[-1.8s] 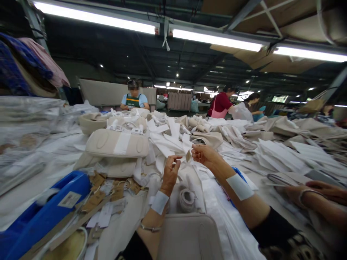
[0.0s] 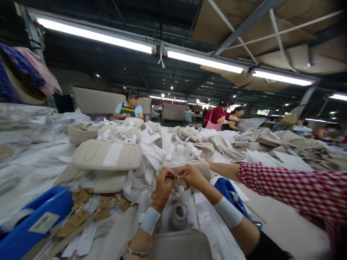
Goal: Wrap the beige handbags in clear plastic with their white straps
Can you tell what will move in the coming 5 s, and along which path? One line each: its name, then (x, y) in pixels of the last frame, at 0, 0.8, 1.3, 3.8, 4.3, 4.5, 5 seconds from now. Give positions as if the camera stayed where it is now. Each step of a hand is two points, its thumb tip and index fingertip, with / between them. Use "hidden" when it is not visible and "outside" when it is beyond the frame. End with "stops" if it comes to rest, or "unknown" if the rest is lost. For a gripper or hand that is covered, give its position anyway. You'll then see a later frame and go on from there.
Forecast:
beige handbag with white wrapping: (188, 163) (188, 163) (188, 163) hidden hidden hidden (190, 142)
brown hang tag with string: hidden (192, 186) (185, 195) hidden hidden hidden (168, 189)
left hand: (174, 178)/(174, 179) (181, 182)/(182, 179) (184, 178)/(181, 180) (167, 186)/(166, 178) (167, 186)/(169, 180) (168, 183)/(171, 178) (169, 172)/(168, 168)
right hand: (178, 180)/(177, 179) (196, 159)/(198, 160) (180, 177)/(179, 173) unknown

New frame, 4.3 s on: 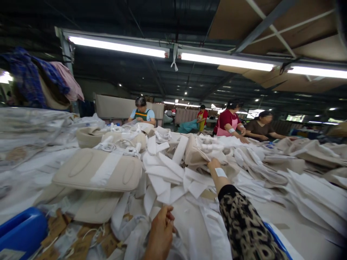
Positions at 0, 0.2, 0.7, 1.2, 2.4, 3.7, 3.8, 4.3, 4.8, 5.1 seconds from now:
brown hang tag with string: hidden hidden (168, 240) (168, 234) hidden hidden hidden (181, 213) (174, 219) (174, 215)
left hand: (170, 222)/(175, 210) (172, 219)/(177, 209) (172, 209)/(172, 200) (161, 207)/(162, 195) (165, 231)/(170, 224) (168, 233)/(176, 217) (171, 233)/(176, 218) (170, 221)/(171, 210) (163, 211)/(159, 203) (161, 207)/(156, 203)

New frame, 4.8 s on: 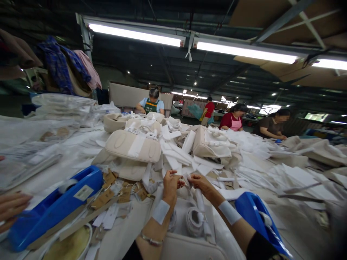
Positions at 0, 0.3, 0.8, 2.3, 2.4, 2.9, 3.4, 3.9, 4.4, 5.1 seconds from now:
brown hang tag with string: (187, 183) (187, 180) (183, 183) (192, 196) (193, 198) (200, 176) hidden hidden hidden hidden
left hand: (180, 176)/(176, 172) (178, 174)/(174, 172) (176, 176)/(174, 170) (186, 189)/(192, 188) (190, 191)/(194, 191) (186, 191)/(192, 191) (177, 173)/(179, 170) (185, 187)/(187, 190) (184, 194)/(185, 196) (182, 195)/(185, 196)
right hand: (188, 180)/(190, 183) (189, 181)/(190, 182) (185, 183)/(184, 182) (199, 200)/(195, 202) (200, 201)/(195, 204) (199, 178)/(201, 183) (197, 220)/(190, 209) (170, 256)/(165, 244) (218, 221)/(210, 213) (215, 193)/(218, 192)

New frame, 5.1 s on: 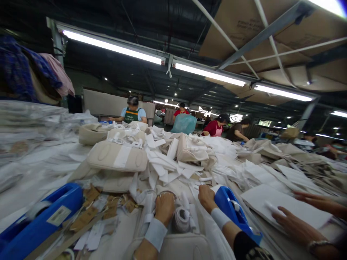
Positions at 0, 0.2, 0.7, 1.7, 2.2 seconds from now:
translucent wrapping strip: hidden hidden (210, 208) (214, 217) (204, 241)
left hand: (170, 200)/(172, 201) (170, 199)/(173, 200) (182, 196)/(181, 181) (182, 204)/(180, 202) (185, 211)/(184, 209)
right hand: (198, 193)/(201, 192) (202, 194)/(205, 194) (215, 187)/(209, 187) (233, 229)/(240, 238) unknown

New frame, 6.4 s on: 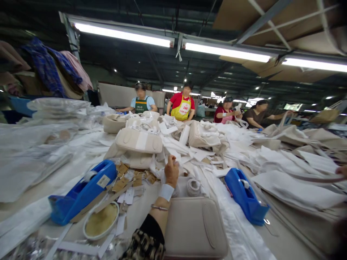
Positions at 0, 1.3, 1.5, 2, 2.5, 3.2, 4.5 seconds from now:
beige handbag with rolled white straps: (192, 217) (192, 217) (192, 217) (192, 217) (192, 217) (190, 226) (184, 227)
translucent wrapping strip: hidden (185, 207) (185, 208) (187, 205) (189, 214) (193, 235) (191, 225)
left hand: (177, 163)/(177, 159) (188, 176)/(188, 179) (189, 175)/(188, 179) (188, 174)/(186, 178) (192, 194)/(195, 196) (191, 242)/(196, 222) (185, 235)/(190, 225)
right hand: (191, 240)/(191, 246) (189, 215)/(188, 223) (190, 227)/(188, 233) (196, 240)/(187, 240) (191, 254)/(182, 232) outside (194, 202)/(190, 208)

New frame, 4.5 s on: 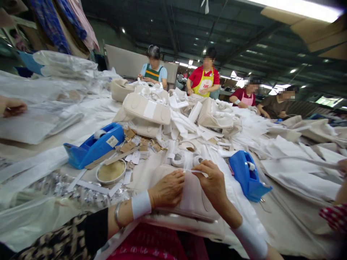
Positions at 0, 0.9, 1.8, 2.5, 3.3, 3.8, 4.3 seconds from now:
beige handbag with rolled white straps: (183, 189) (187, 183) stops
translucent wrapping strip: (191, 188) (191, 185) (191, 180) (193, 182) (190, 187) stops
left hand: (183, 195)/(188, 189) (188, 194)/(194, 180) (184, 186)/(195, 177) (186, 187)/(196, 177) (185, 192)/(194, 178) stops
right hand: (197, 170)/(192, 174) (190, 160)/(189, 161) (259, 172)/(261, 170) (270, 194)/(266, 196) (193, 165)/(194, 169) (189, 162)/(191, 164) (186, 157)/(187, 150)

